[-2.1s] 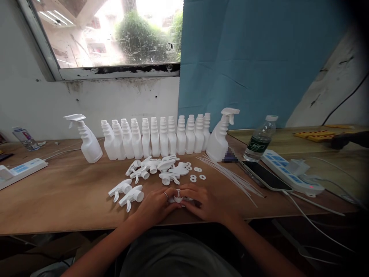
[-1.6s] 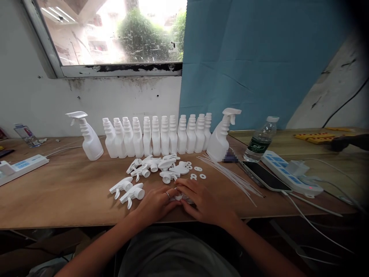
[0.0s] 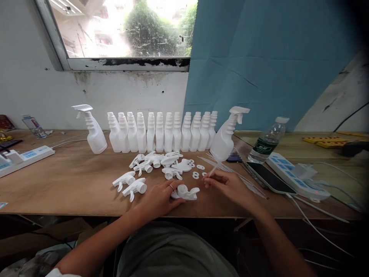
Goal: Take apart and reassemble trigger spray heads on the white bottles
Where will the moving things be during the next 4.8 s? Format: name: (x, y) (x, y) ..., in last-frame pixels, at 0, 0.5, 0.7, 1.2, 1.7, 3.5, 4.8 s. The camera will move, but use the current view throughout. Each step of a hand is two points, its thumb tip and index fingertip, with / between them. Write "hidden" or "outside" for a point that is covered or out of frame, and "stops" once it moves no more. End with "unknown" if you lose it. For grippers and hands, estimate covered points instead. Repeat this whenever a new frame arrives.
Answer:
white trigger spray head: (187, 193) (185, 193) (185, 194) (180, 194) (184, 193) hidden (236, 149)
white plastic bottle: (114, 134) (114, 134) (114, 134) (114, 134) (114, 134) (125, 124) (196, 177)
thin white dip tube: (218, 165) (193, 160) (193, 160) (183, 167) (189, 164) hidden hidden
left hand: (182, 200)/(184, 183) (184, 201)/(185, 182) (183, 201)/(186, 183) (185, 201)/(184, 189) (182, 199)/(181, 176) (123, 134)/(117, 117) (193, 198)/(186, 170)
right hand: (205, 179)/(207, 184) (183, 180)/(186, 186) (182, 182)/(186, 187) (180, 184)/(185, 190) (195, 186)/(189, 180) unknown

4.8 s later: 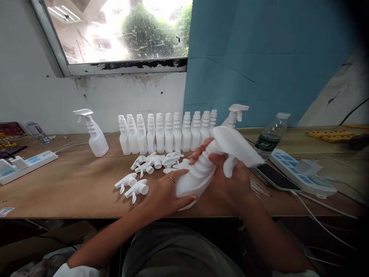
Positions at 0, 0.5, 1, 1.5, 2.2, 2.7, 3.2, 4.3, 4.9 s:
white trigger spray head: (234, 148) (188, 140) (189, 135) (187, 133) (187, 134) (186, 136) (187, 137) (89, 74) (94, 114)
white plastic bottle: (196, 177) (186, 189) (189, 187) (184, 191) (185, 194) (186, 200) (187, 194) (110, 113) (105, 141)
left hand: (194, 198)/(186, 170) (197, 164)/(179, 131) (175, 140)/(179, 129) (179, 134)/(176, 130) (178, 136)/(175, 131) (177, 137)/(173, 124) (164, 155)/(161, 131) (117, 125)/(105, 115) (109, 141)/(100, 138)
right hand: (211, 156)/(206, 148) (177, 152)/(182, 150) (180, 152)/(183, 141) (179, 148)/(183, 140) (178, 149)/(182, 142) (178, 148)/(179, 140) (184, 149)/(180, 145) (213, 154)/(213, 140) (208, 163)/(203, 162)

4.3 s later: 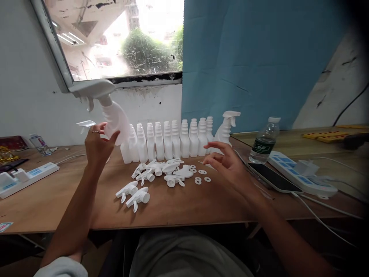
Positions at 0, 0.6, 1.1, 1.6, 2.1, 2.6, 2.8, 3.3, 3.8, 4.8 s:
white trigger spray head: (95, 91) (96, 125) stops
white trigger spray head: (138, 198) (138, 198) (138, 198) (138, 198) (138, 198) (138, 198) (138, 198) (149, 197) (166, 199) (172, 196)
white plastic bottle: (116, 123) (108, 150) (109, 151) (110, 153) (113, 151) stops
small white ring washer: hidden hidden hidden hidden hidden (197, 182) (197, 181) (197, 182) (198, 182) (173, 192)
left hand: (119, 134)/(108, 126) (111, 150)/(102, 148) (112, 154)/(103, 149) (112, 149)/(102, 144) (118, 149)/(113, 144) (124, 150)/(123, 148) (139, 167)/(138, 166) (154, 199)/(158, 200) (171, 205)/(174, 198) (175, 199)/(174, 184)
right hand: (210, 158)/(209, 145) (207, 168)/(202, 167) (205, 169)/(200, 169) (204, 174)/(199, 178) (202, 178)/(195, 180) (200, 180)/(194, 181) (199, 180)/(194, 181) (198, 177)/(194, 176) (197, 177)/(193, 176) (181, 199)/(174, 197)

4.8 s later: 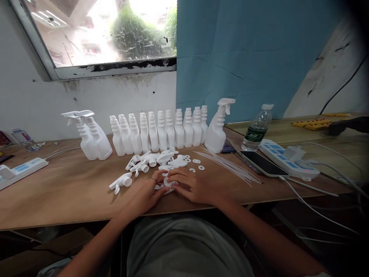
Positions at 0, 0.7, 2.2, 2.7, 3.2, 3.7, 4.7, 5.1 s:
white trigger spray head: (166, 185) (168, 188) (172, 186) (173, 186) stops
thin white dip tube: hidden hidden hidden hidden (229, 131) (209, 150) (175, 157) (176, 160)
left hand: (169, 187)/(168, 173) (169, 192)/(170, 184) (169, 197)/(171, 185) (170, 196)/(172, 186) (170, 196)/(171, 185) (169, 193)/(170, 189) (169, 192)/(171, 189) (169, 193)/(173, 186)
right hand: (175, 186)/(168, 185) (175, 189)/(169, 184) (218, 163)/(217, 163) (219, 157)/(221, 163) (214, 145)/(214, 151) (189, 165)/(187, 167) (171, 175)/(176, 180) (171, 178)/(175, 185)

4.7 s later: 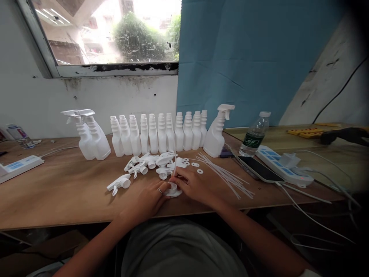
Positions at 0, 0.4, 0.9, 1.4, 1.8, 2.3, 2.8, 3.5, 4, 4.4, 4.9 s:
white trigger spray head: (174, 191) (173, 192) (179, 203) (303, 144) (322, 126) (315, 122) (264, 123) (233, 132) (192, 137) (184, 135) (187, 137)
white plastic bottle: (116, 138) (116, 138) (116, 138) (116, 137) (112, 135) (138, 143) (151, 147) (192, 174) (190, 190) (186, 187) (186, 190)
thin white dip tube: (175, 160) (176, 163) (178, 167) (224, 138) (229, 140) (205, 132) (198, 135) hidden hidden hidden hidden
left hand: (168, 195)/(170, 192) (168, 196)/(172, 189) (172, 202)/(170, 176) (121, 137)/(110, 127) (115, 139)/(107, 133) (131, 148)/(135, 136) (142, 153)/(148, 141) (175, 187)/(187, 168) (186, 162)/(175, 130) (177, 134)/(174, 127) (179, 134)/(175, 129)
right hand: (171, 178)/(176, 184) (170, 181)/(175, 188) (185, 192)/(175, 191) (247, 147)/(281, 139) (288, 130)/(284, 129) (275, 131)/(268, 122) (237, 133)/(235, 127) (224, 150)/(215, 141) (188, 154)/(184, 144) (189, 150)/(181, 137) (187, 150)/(180, 136)

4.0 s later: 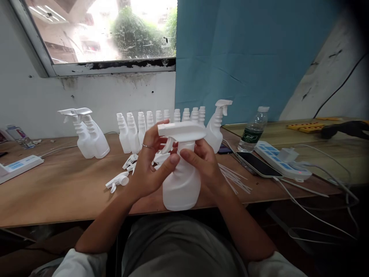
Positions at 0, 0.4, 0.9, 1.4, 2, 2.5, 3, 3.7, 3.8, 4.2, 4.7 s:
white trigger spray head: (182, 132) (175, 130) (178, 132) (173, 132) (172, 131) (168, 130) (168, 113) (88, 111) (90, 112) stops
white plastic bottle: (182, 185) (177, 182) (176, 184) (172, 183) (174, 181) (171, 180) (158, 158) (104, 137) stops
left hand: (179, 158)/(168, 126) (169, 130)/(166, 123) (171, 130)/(169, 125) (169, 130)/(166, 126) (169, 143)/(156, 115) (162, 180)/(164, 166) (149, 168)/(149, 154) (106, 142)/(96, 136) (106, 143)/(97, 138) (105, 144)/(97, 139) (121, 162)/(120, 159)
right hand: (181, 149)/(178, 140) (182, 145)/(175, 134) (179, 146)/(174, 133) (177, 143)/(170, 134) (167, 156)/(165, 143) (164, 156)/(159, 146) (177, 152)/(172, 133) (187, 163)/(182, 163) (187, 164)/(182, 164) (186, 166)/(181, 166) (188, 169)/(186, 171)

